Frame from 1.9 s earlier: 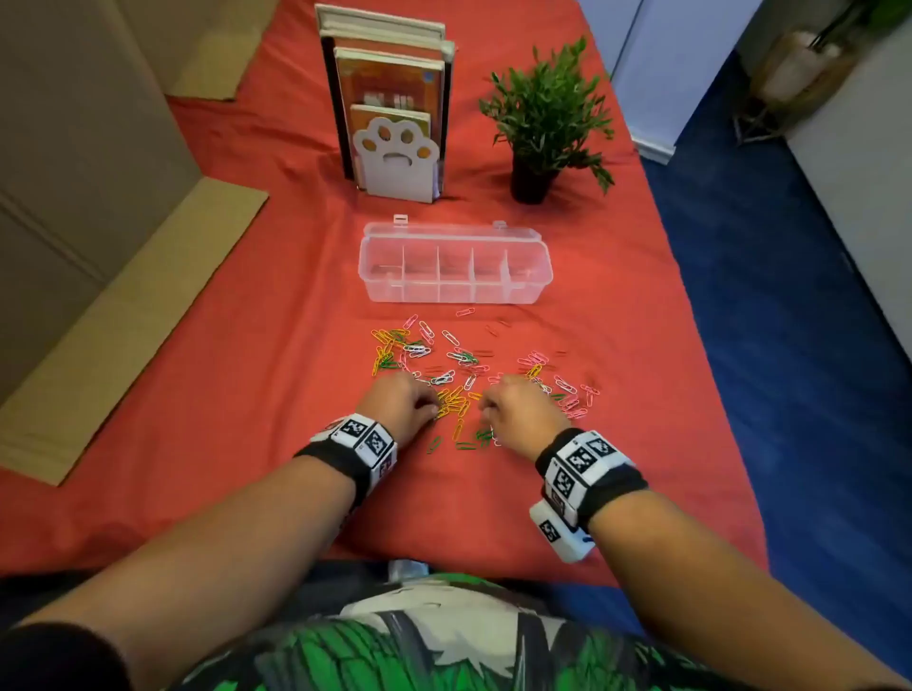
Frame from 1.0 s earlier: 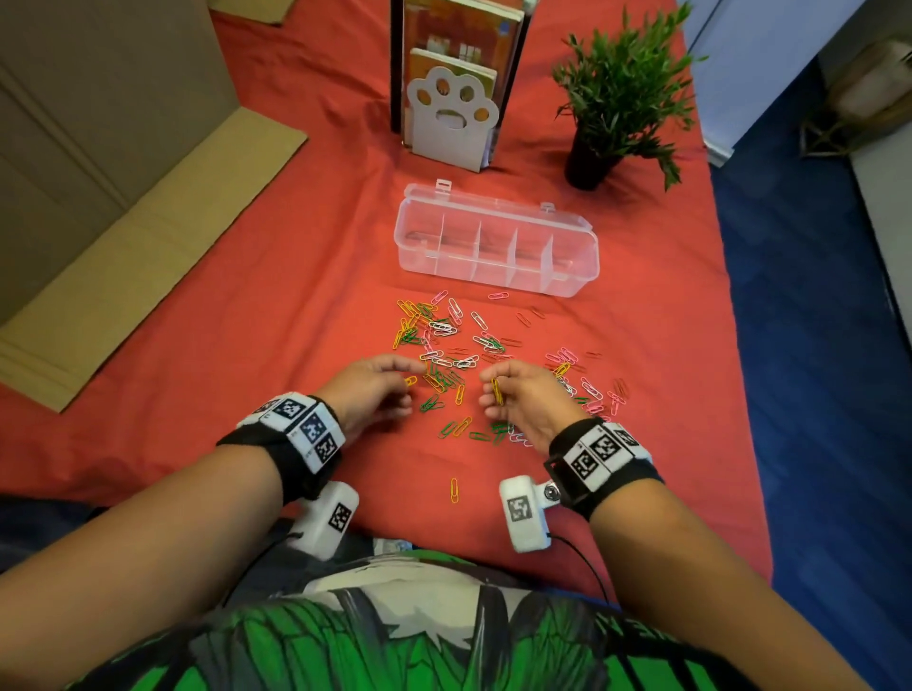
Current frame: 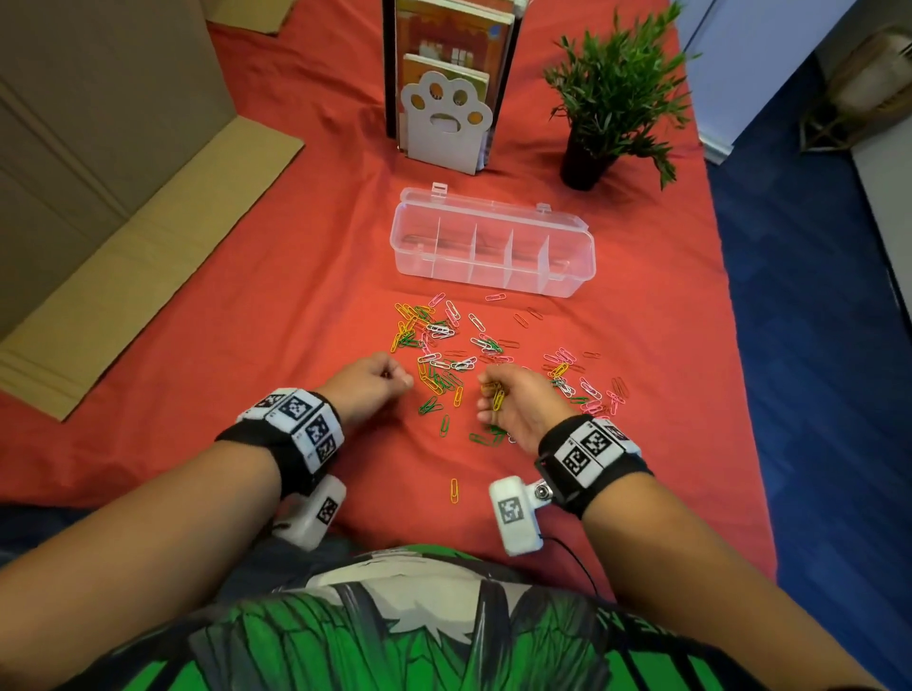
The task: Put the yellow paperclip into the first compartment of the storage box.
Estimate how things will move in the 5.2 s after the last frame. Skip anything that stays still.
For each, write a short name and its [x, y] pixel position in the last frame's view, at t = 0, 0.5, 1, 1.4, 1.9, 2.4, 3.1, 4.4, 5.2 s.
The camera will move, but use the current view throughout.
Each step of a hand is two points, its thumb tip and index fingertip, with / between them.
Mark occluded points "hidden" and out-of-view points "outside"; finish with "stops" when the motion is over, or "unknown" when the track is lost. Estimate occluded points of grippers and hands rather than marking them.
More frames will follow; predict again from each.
bunch of yellow paperclips: [411, 398] [419, 383] [427, 367] [430, 382] hidden hidden hidden [365, 337] [392, 333]
bunch of yellow paperclips: [497, 402] [520, 386] [543, 370] hidden hidden hidden [537, 385] hidden hidden
left hand: [407, 382]/[403, 382] [429, 382]/[434, 374] [421, 364]/[427, 361] [427, 372]/[443, 365] [469, 433]/[469, 436] [463, 476]/[451, 472] [410, 326]/[402, 347] [378, 316]/[369, 325] [366, 291]/[416, 312]
right hand: [481, 378]/[480, 379] [475, 396]/[475, 373] [541, 375]/[534, 359] [525, 378]/[518, 380] [534, 412]/[528, 408] [494, 399]/[505, 381] [526, 374]/[515, 362] [444, 325]/[447, 321] [454, 345]/[456, 342]

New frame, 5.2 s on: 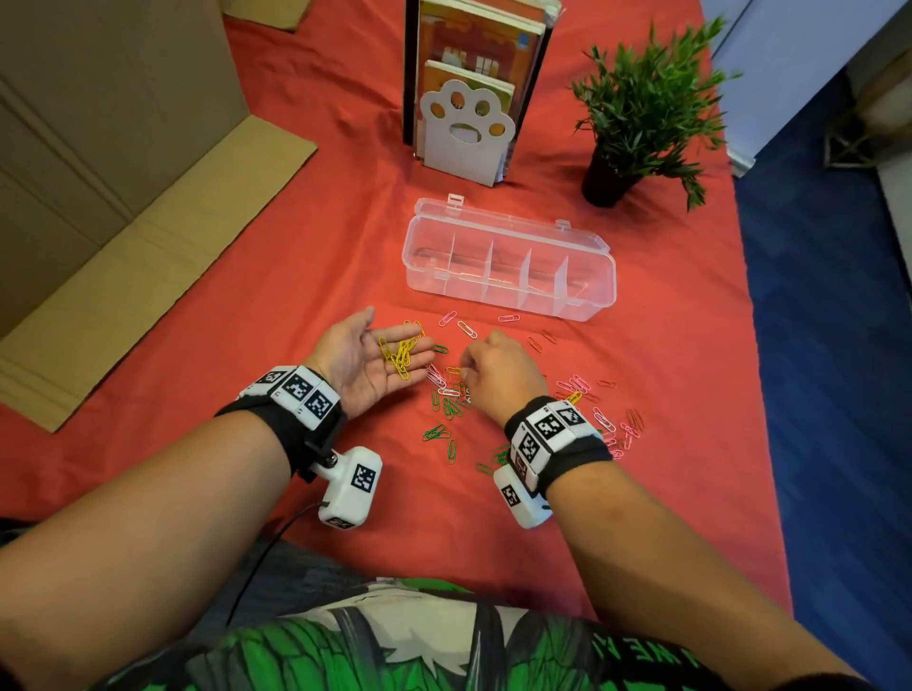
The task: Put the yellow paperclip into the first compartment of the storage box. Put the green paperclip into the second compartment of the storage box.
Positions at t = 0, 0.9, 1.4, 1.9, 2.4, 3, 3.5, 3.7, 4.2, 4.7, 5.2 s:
bunch of yellow paperclips: [399, 355] hidden hidden hidden hidden hidden [399, 325] [410, 278] [428, 265] stops
bunch of yellow paperclips: hidden [477, 341] [492, 356] [507, 371] [522, 386] hidden hidden hidden hidden [465, 258] hidden
left hand: [374, 310]/[425, 334] [404, 341]/[399, 343] [385, 349]/[356, 359] [377, 353]/[369, 358] [374, 337]/[382, 343] [388, 346]/[379, 349] [404, 303]/[424, 304] [430, 256]/[443, 257] [415, 235]/[419, 215] [416, 268]/[402, 234] [407, 276]/[400, 259]
right hand: [463, 370]/[466, 366] [475, 316]/[463, 319] [409, 319]/[424, 303] [471, 335]/[458, 317] [513, 361]/[506, 360] [508, 358]/[506, 340] [508, 349]/[511, 334] [511, 353]/[510, 340] [508, 360]/[503, 341] [461, 243]/[450, 232] [510, 267]/[492, 243]

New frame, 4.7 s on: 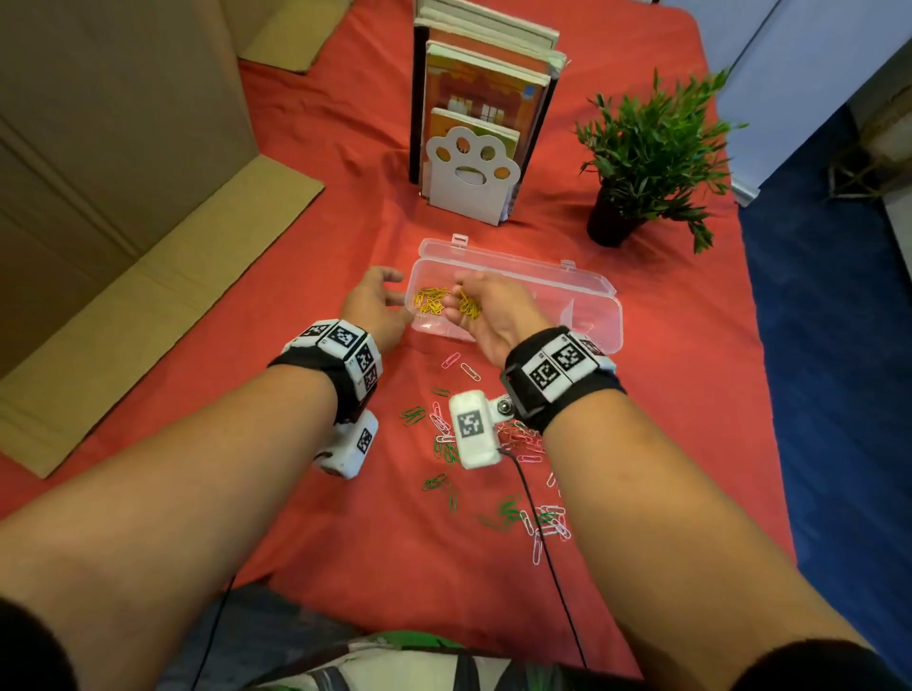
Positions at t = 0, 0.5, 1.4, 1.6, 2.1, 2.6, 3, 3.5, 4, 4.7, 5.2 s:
left hand: [418, 312]/[405, 278] [409, 319]/[402, 302] [547, 475]/[544, 464] [508, 457]/[523, 459] [501, 439]/[514, 439] [501, 444]/[498, 437] [452, 435]/[461, 417] [497, 461]/[498, 448] [460, 375]/[458, 370] [418, 420]/[420, 414] [452, 512]/[453, 485]
right hand: [464, 289]/[453, 279] [514, 315]/[495, 290] [594, 466]/[591, 461] [599, 453]/[591, 450] [606, 449]/[598, 451] [586, 465]/[581, 455] [521, 459]/[515, 468] [537, 452]/[522, 438] [533, 387]/[524, 378] [500, 377]/[489, 379] [493, 544]/[507, 506]

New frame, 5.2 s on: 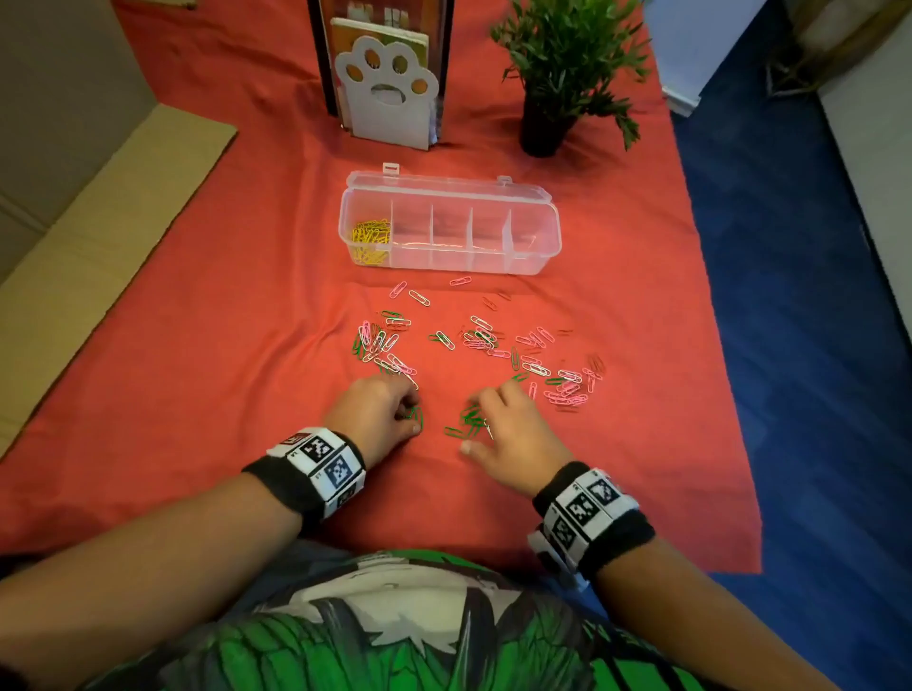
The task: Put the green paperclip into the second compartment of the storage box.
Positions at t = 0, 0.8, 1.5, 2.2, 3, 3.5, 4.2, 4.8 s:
bunch of green paperclips: [413, 415] [421, 414] [425, 388] hidden hidden hidden hidden [437, 348]
bunch of green paperclips: hidden hidden [523, 369] hidden hidden hidden hidden [568, 380]
left hand: [419, 427]/[417, 404] [423, 385]/[414, 403] [429, 392]/[429, 393] [466, 424]/[459, 419] [484, 343]/[489, 331] [440, 365]/[458, 359] [475, 346]/[471, 345] [440, 339]/[452, 331]
right hand: [462, 449]/[472, 415] [483, 408]/[477, 394] [528, 380]/[519, 362] [508, 422]/[499, 409] [515, 349]/[524, 347] [528, 351]/[519, 347] [537, 375]/[522, 362] [560, 361]/[554, 342]

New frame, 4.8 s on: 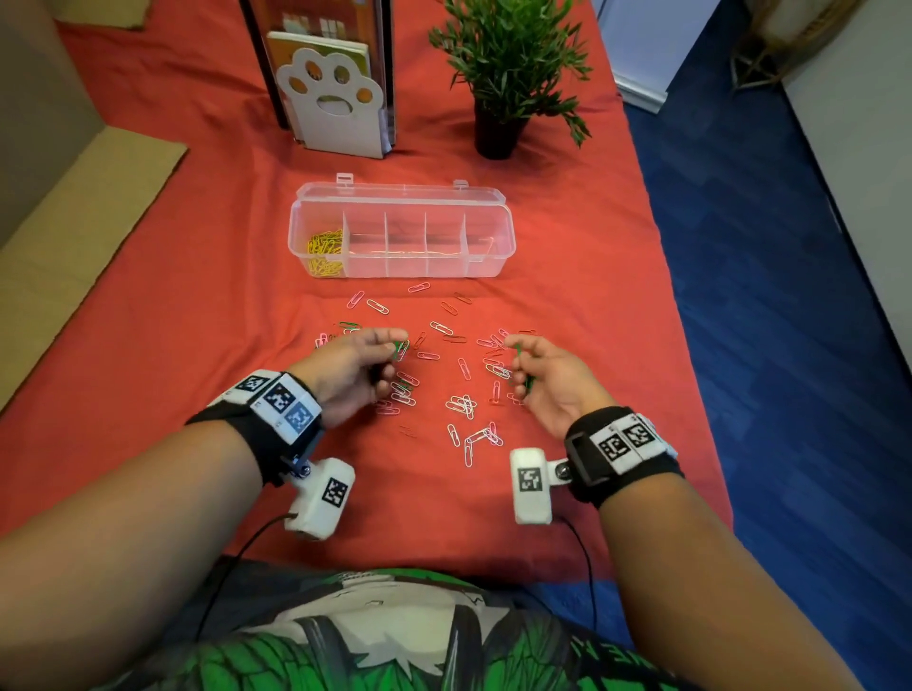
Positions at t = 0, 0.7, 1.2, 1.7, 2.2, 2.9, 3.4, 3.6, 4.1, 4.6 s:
bunch of green paperclips: [390, 356] hidden hidden hidden hidden hidden [356, 337] [364, 287] [345, 248] [366, 245]
bunch of green paperclips: [526, 380] [487, 386] [459, 390] hidden hidden hidden [441, 337] [436, 321] [390, 214] hidden
left hand: [394, 347]/[404, 338] [400, 388]/[395, 375] [380, 352]/[395, 332] [364, 368]/[369, 357] [382, 372]/[389, 361] [380, 369]/[374, 362] [349, 318]/[363, 313] [339, 257]/[372, 258] [335, 214]/[348, 213] [319, 237]/[331, 227]
right hand: [518, 362]/[509, 343] [515, 384]/[521, 366] [452, 373]/[438, 363] [437, 370]/[415, 356] [433, 373]/[421, 361] [450, 358]/[427, 349] [442, 311]/[422, 310] [437, 321]/[419, 295] [382, 242]/[363, 211] [398, 221]/[385, 201]

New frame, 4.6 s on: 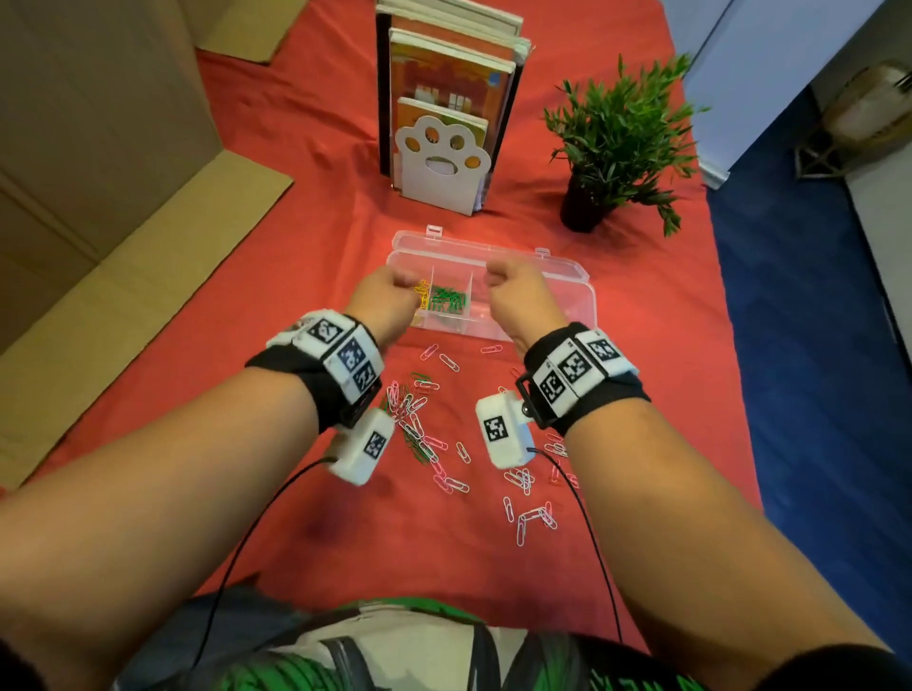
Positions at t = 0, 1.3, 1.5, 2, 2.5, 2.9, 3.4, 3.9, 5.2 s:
left hand: [416, 296]/[429, 289] [394, 421]/[394, 407] [415, 451]/[418, 432] [385, 416]/[384, 409] [382, 385]/[389, 397] [409, 394]/[405, 389] [407, 403]/[411, 392] [385, 388]/[398, 384] [409, 433]/[414, 441]
right hand: [493, 291]/[480, 268] [453, 444]/[458, 432] [481, 421]/[480, 418] [450, 389]/[435, 392] [442, 382]/[443, 373] [488, 393]/[482, 378] [480, 427]/[476, 410] [536, 407]/[529, 395] [448, 452]/[424, 440]

